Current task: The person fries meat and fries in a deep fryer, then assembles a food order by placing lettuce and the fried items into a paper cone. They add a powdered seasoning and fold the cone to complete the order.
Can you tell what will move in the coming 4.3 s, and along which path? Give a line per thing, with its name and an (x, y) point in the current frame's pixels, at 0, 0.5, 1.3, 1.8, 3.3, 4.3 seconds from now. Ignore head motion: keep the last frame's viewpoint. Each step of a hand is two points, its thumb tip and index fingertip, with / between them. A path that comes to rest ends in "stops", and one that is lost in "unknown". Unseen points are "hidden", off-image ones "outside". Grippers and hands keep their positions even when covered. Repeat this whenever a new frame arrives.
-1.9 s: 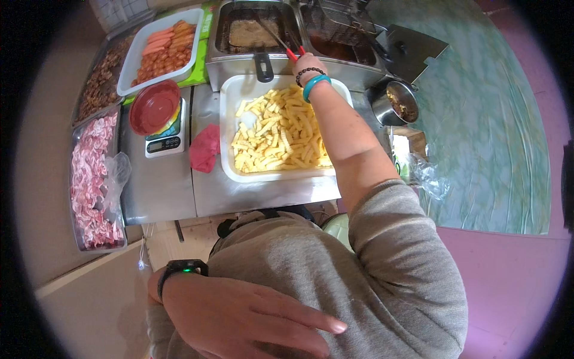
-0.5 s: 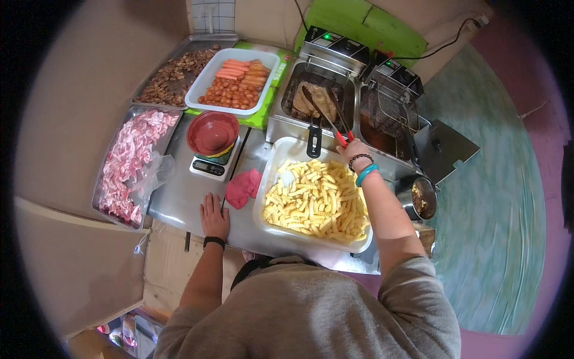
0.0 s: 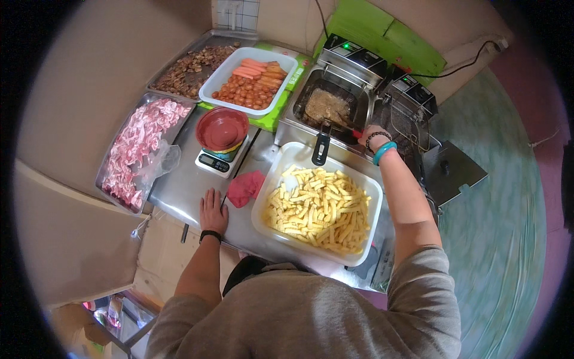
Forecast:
red-handled metal tongs: (348, 130) (352, 118) (348, 123) (352, 115) (355, 120) (360, 110)
right hand: (361, 140)/(366, 136) (363, 129)/(369, 128) (364, 133)/(373, 128) (365, 127)/(376, 128) (368, 129)/(373, 124) (373, 120)/(382, 117)

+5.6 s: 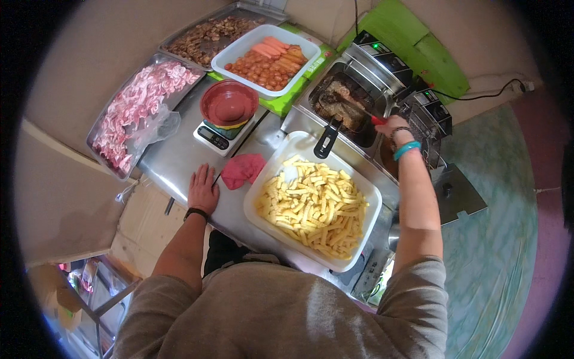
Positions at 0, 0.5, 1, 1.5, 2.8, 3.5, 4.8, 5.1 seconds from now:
red-handled metal tongs: (366, 114) (372, 119) (361, 121) (380, 119) (403, 128) (397, 143) hidden hidden
right hand: (377, 129)/(387, 127) (385, 133)/(390, 130) (368, 136)/(379, 135) (397, 139)/(403, 133) (413, 148)/(420, 138) (414, 160)/(418, 149) (407, 152)/(411, 143) (270, 143)/(283, 133)

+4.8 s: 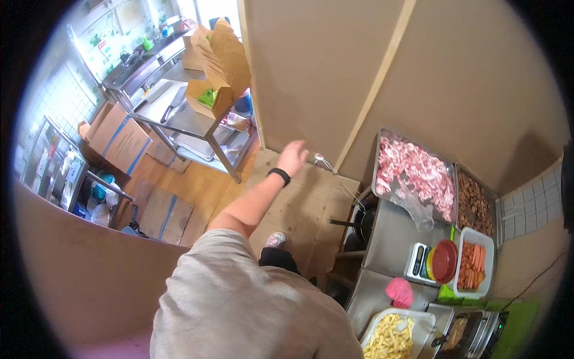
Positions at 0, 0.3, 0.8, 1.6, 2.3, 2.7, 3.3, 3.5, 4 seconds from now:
brown paper box lined with lettuce: (209, 97) (209, 97) (209, 94) (249, 78) (426, 246) (434, 285) (420, 307) stops
left hand: (305, 152)/(303, 143) (233, 112)/(225, 105) (214, 107)/(214, 109) (240, 120)/(243, 115) (378, 254)/(398, 238) (403, 275)/(406, 267) (396, 287)/(400, 286) (399, 286)/(401, 285) (401, 289)/(401, 290)
right hand: outside (451, 322)/(452, 323) (409, 254)/(410, 254) (360, 217)/(363, 210) (398, 285)/(410, 276) (406, 322)/(412, 310) (432, 340)/(432, 337) (417, 340)/(419, 337) (417, 343)/(419, 339)

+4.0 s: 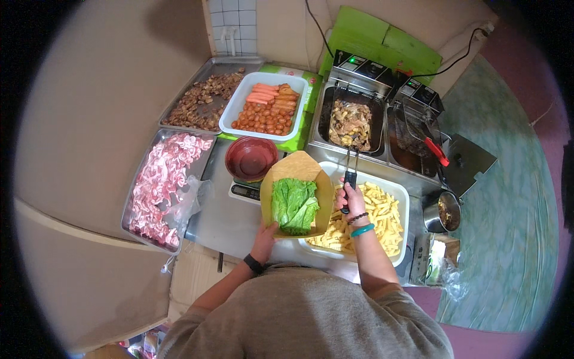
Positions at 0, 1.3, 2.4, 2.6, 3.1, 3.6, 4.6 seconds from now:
left hand: (275, 223)/(278, 218) (285, 220)/(289, 216) (284, 222)/(286, 215) (290, 232)/(285, 217) (290, 231)/(286, 219) (288, 228)/(287, 218) (286, 224)/(288, 218)
right hand: (348, 183)/(343, 180) (372, 156)/(363, 154) (349, 192)/(346, 186) stops

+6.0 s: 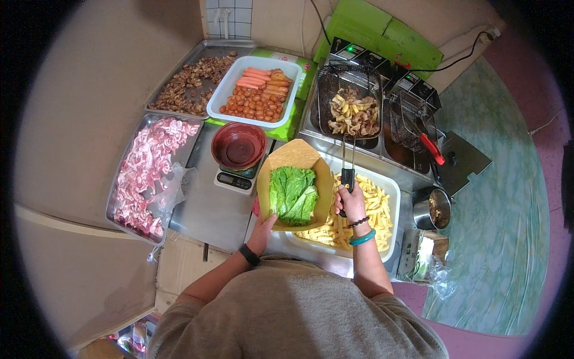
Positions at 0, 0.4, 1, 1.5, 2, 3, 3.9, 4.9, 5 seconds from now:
wire fryer basket with black handle: (351, 102) (350, 102) (351, 103) (351, 103) (351, 103) (352, 102) (351, 104) (359, 92) (351, 100)

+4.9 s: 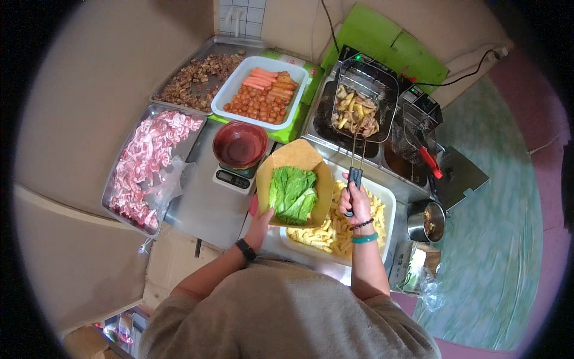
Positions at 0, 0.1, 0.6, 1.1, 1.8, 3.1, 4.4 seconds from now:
wire fryer basket with black handle: (363, 101) (355, 109) (352, 110) (362, 111) (355, 124) (376, 99) (356, 110)
brown paper box lined with lettuce: (295, 186) (296, 184) (299, 177) (303, 175) (307, 176) (304, 180) (299, 190)
fried meat and fries: (355, 113) (351, 117) (347, 125) (354, 125) (361, 139) (299, 187) (294, 197)
left hand: (271, 210)/(272, 202) (271, 207)/(272, 199) (274, 201)/(273, 188) (278, 198)/(274, 184) (282, 193)/(276, 180) (274, 193)/(275, 183) (267, 205)/(269, 197)
right hand: (352, 182)/(345, 177) (356, 179)/(348, 175) (363, 182)/(353, 178) (359, 188)/(351, 182) (348, 227)/(350, 219) (361, 208)/(353, 199) (371, 144)/(358, 140)

